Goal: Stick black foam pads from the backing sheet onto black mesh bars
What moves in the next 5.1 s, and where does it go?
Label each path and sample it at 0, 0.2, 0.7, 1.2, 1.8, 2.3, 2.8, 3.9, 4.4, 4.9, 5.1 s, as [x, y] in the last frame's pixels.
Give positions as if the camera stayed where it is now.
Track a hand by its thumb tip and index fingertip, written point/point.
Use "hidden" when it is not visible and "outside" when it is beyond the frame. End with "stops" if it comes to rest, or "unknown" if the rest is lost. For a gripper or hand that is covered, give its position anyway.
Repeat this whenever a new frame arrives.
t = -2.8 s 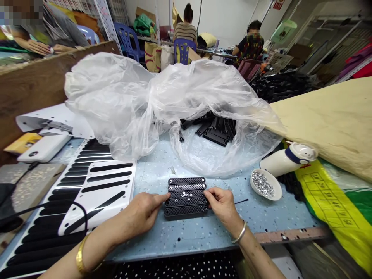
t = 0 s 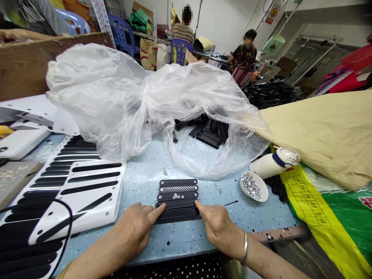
right hand: [208, 216]/[194, 202] [205, 210]/[195, 202] [202, 203]/[196, 204] [196, 199]/[195, 203] [199, 200]/[195, 207] [201, 200]/[198, 204] [195, 201]/[198, 207] [193, 203]/[199, 206] [194, 204]/[198, 205] [196, 204]/[198, 207] [198, 203]/[198, 209]

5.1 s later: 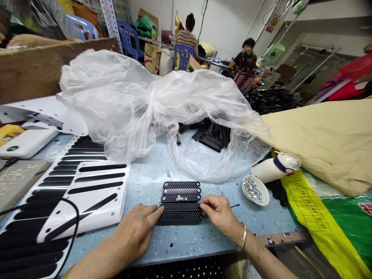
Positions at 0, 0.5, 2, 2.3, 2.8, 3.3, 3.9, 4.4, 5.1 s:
left hand: [151, 219]/[168, 208] [150, 220]/[167, 208] [172, 206]/[173, 215] [168, 219]/[172, 221] [161, 227]/[175, 217] [161, 228]/[175, 217] [159, 230]/[175, 216] [157, 233]/[174, 218] [160, 223]/[166, 215]
right hand: [202, 205]/[201, 211] [203, 203]/[198, 205] [194, 208]/[192, 216] [196, 218]/[191, 220] [209, 229]/[194, 218] [215, 231]/[200, 216] [212, 226]/[199, 218] [216, 234]/[201, 217] [189, 202]/[188, 208]

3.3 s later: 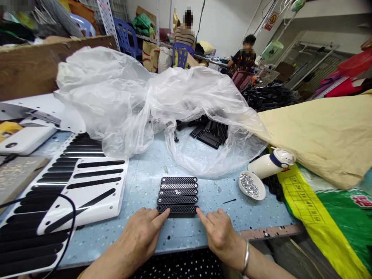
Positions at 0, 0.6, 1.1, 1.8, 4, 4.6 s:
black foam pad: [81, 209] [81, 209] [81, 209] [81, 209] outside [59, 273]
left hand: [157, 221]/[172, 211] [156, 223]/[172, 210] [154, 226]/[170, 212] [157, 216]/[162, 209] [65, 256]/[73, 267] [52, 261]/[72, 263]
right hand: [211, 224]/[197, 210] [208, 219]/[196, 212] [212, 227]/[197, 211] [186, 196]/[185, 203] [95, 259]/[77, 261] [89, 261]/[76, 261]

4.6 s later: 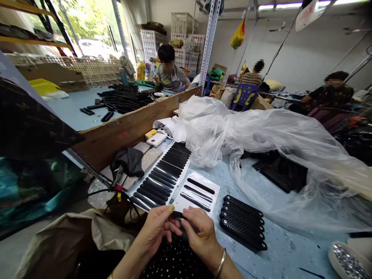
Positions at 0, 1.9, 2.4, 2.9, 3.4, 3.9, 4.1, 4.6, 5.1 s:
black foam pad: [177, 215] hidden hidden [245, 231] [241, 233] [237, 226] stops
black mesh bar: [242, 236] [242, 236] [242, 236] [242, 236] [242, 236] [237, 233] stops
right hand: [185, 221]/[180, 216] [221, 162]/[222, 155] unknown

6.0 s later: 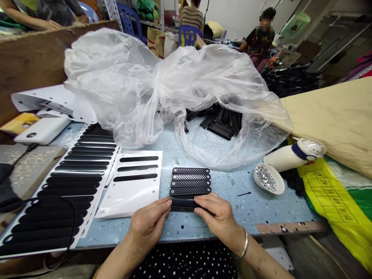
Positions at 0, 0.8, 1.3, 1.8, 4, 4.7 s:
white backing sheet: [133, 184] [133, 184] [129, 216] [128, 234] [125, 184] [125, 184]
black foam pad: [135, 177] [135, 177] [135, 177] [135, 177] [213, 230] [213, 193]
left hand: [166, 209]/[174, 203] [149, 215]/[152, 199] unknown
right hand: [197, 207]/[191, 202] [217, 208]/[208, 204] [125, 267]/[125, 264] [122, 257]/[127, 241] [227, 241]/[225, 230] [225, 206]/[223, 198]

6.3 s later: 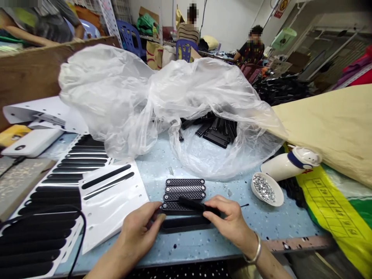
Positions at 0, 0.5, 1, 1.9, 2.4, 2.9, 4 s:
white backing sheet: [113, 202] [113, 202] [113, 202] [113, 202] [113, 202] [113, 202] [111, 260]
black foam pad: [199, 206] [186, 207] [181, 209] [181, 209] [182, 208] [182, 207] [182, 214]
left hand: [161, 213]/[164, 206] [161, 212]/[166, 206] [161, 213]/[166, 206] [161, 213]/[169, 208] [164, 212]/[171, 207] [164, 212]/[171, 206] outside
right hand: [206, 211]/[203, 207] [196, 211]/[191, 207] [195, 211]/[190, 207] [192, 211]/[188, 208] [197, 210]/[190, 203] [199, 209]/[188, 202] [109, 271]/[104, 257]

